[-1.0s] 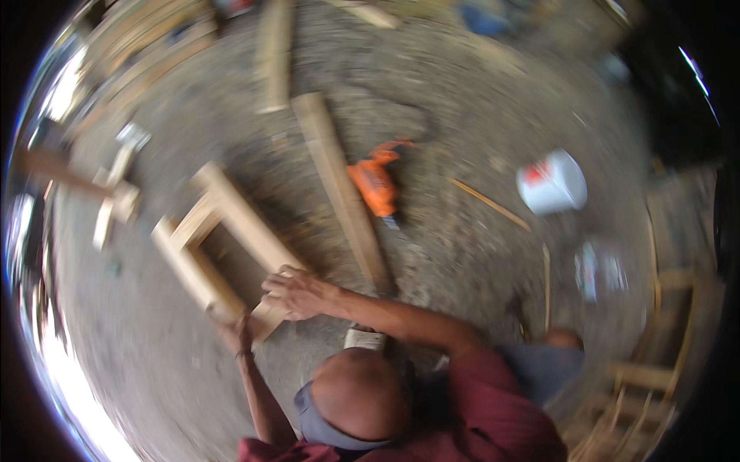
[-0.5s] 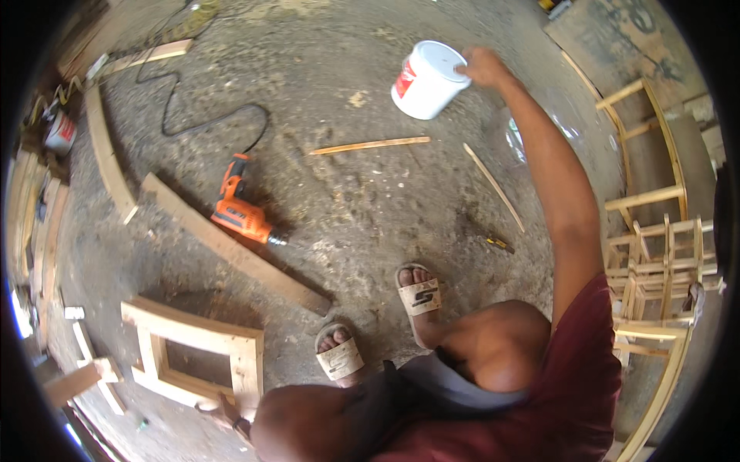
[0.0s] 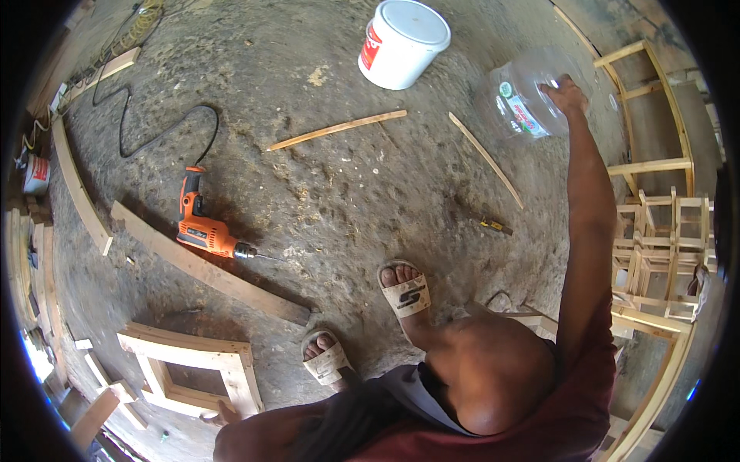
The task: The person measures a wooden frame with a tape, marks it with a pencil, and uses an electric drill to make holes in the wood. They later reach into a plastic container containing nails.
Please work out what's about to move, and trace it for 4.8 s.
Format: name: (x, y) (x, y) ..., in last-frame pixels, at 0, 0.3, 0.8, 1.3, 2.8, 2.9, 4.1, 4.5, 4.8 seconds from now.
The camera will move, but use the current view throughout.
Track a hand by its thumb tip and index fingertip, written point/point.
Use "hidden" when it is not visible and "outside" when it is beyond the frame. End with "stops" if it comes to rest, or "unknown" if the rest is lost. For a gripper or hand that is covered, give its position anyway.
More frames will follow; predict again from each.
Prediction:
clear plastic container of nails: (526, 98) (547, 104) (503, 166) (508, 167) (507, 176) (506, 179) (508, 176) stops
small bunch of long nails: hidden hidden hidden hidden hidden hidden hidden (499, 190) (521, 200)
left hand: (213, 393)/(192, 406) (204, 384)/(183, 395) (385, 258)/(434, 244) (452, 214)/(461, 209) (436, 220)/(448, 219) (437, 220)/(449, 219) (438, 217)/(450, 210) (437, 221)/(449, 215) (441, 218)/(455, 210)
right hand: (539, 87)/(560, 80) (533, 135)/(546, 128) (476, 236)/(481, 234) (495, 230)/(493, 221) (460, 147)/(462, 135) (462, 145)/(469, 135) (491, 128)/(489, 124) (511, 199)/(517, 189) (541, 206)/(544, 190)

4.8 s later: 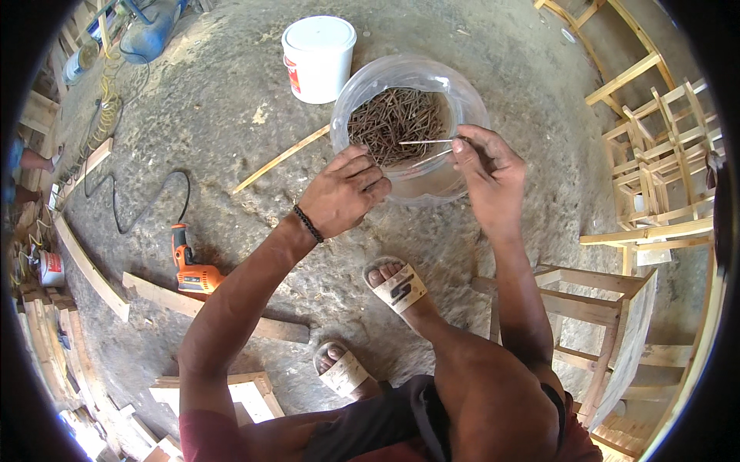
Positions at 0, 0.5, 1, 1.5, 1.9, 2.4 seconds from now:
clear plastic container of nails: (409, 128) (407, 131) (402, 143) (406, 145) stops
small bunch of long nails: (434, 148) (460, 182) hidden hidden hidden hidden
left hand: (374, 200)/(381, 187) (372, 203)/(378, 193) (362, 216)/(370, 206) stops
right hand: (455, 144)/(457, 128) (480, 143)/(460, 136) (387, 132)/(392, 131) (366, 109)/(368, 110) (371, 113)/(370, 105) (375, 129)/(375, 127)

